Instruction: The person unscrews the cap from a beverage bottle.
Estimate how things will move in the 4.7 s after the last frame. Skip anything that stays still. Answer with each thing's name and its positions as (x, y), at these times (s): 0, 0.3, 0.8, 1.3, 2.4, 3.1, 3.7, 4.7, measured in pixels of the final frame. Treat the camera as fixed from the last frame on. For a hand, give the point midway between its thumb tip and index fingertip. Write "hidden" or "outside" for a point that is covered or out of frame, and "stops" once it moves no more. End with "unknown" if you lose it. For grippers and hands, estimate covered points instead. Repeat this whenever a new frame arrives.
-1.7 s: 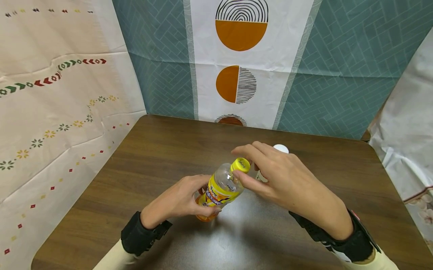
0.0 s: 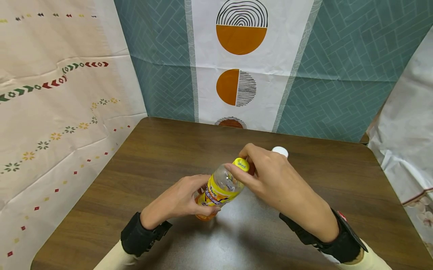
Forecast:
yellow bottle cap: (242, 165) (242, 165) (243, 162) (244, 160) (282, 150) (320, 139) (328, 146) (311, 172)
right hand: (233, 169) (233, 169) (233, 166) (235, 167) (277, 151) (315, 143) (323, 149) (309, 173)

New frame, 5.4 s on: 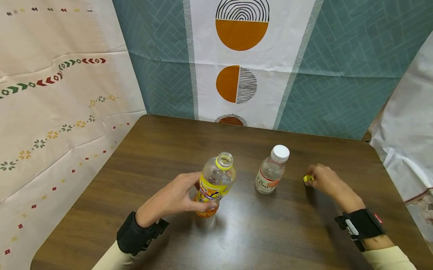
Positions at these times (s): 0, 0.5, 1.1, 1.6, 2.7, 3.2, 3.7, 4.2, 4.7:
right hand: (305, 181) (304, 180) (319, 161) (322, 155) (284, 159) (253, 161) (224, 174) (221, 182) (220, 183)

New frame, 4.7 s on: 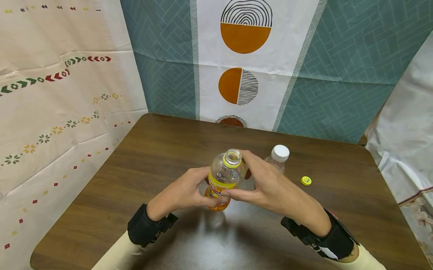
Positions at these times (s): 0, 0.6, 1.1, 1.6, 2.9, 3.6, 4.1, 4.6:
yellow-label iced tea bottle: (223, 181) (223, 181) (225, 184) (249, 182) (328, 162) (323, 147) (317, 147) (315, 148)
right hand: (225, 178) (224, 177) (228, 178) (254, 175) (339, 156) (334, 141) (325, 140) (323, 141)

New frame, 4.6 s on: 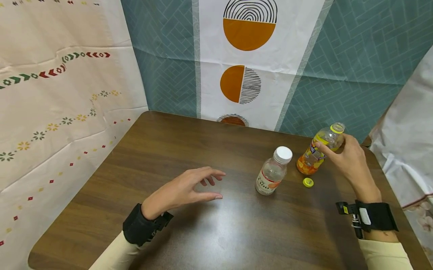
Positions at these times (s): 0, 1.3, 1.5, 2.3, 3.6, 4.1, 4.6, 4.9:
right hand: (327, 142) (349, 146) (355, 149) (359, 163) (307, 160) (288, 153) (277, 157) (277, 159)

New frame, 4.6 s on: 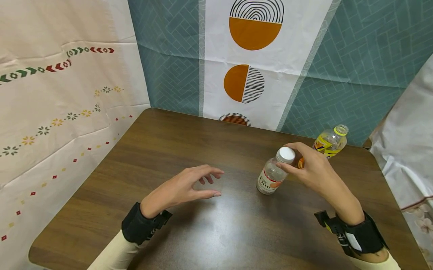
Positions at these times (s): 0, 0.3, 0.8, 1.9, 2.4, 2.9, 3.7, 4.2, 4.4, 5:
clear bottle with white and red label: (273, 173) (274, 174) (273, 173) (256, 178) (246, 181) (235, 187) (231, 189) stops
white bottle cap: (286, 154) (287, 154) (286, 154) (275, 160) (266, 163) (255, 170) (252, 170) (254, 166) stops
left hand: (218, 185) (219, 185) (219, 185) (222, 184) (227, 185) (231, 191) (231, 197) (230, 199) stops
right hand: (281, 157) (281, 158) (280, 158) (267, 167) (257, 170) (247, 177) (243, 179) (249, 170) stops

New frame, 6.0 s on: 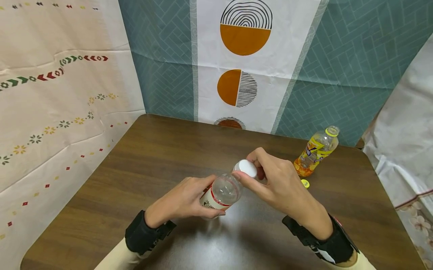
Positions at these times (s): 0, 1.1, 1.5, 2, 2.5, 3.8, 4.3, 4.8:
clear bottle with white and red label: (223, 192) (223, 198) (225, 207) (227, 209) (227, 209) (223, 189) stops
white bottle cap: (246, 170) (250, 177) (251, 183) (253, 185) (253, 183) (251, 163) (251, 165) (254, 167)
left hand: (219, 204) (220, 207) (222, 218) (223, 221) (223, 220) (221, 199) stops
right hand: (242, 172) (245, 179) (246, 186) (246, 187) (246, 185) (247, 163) stops

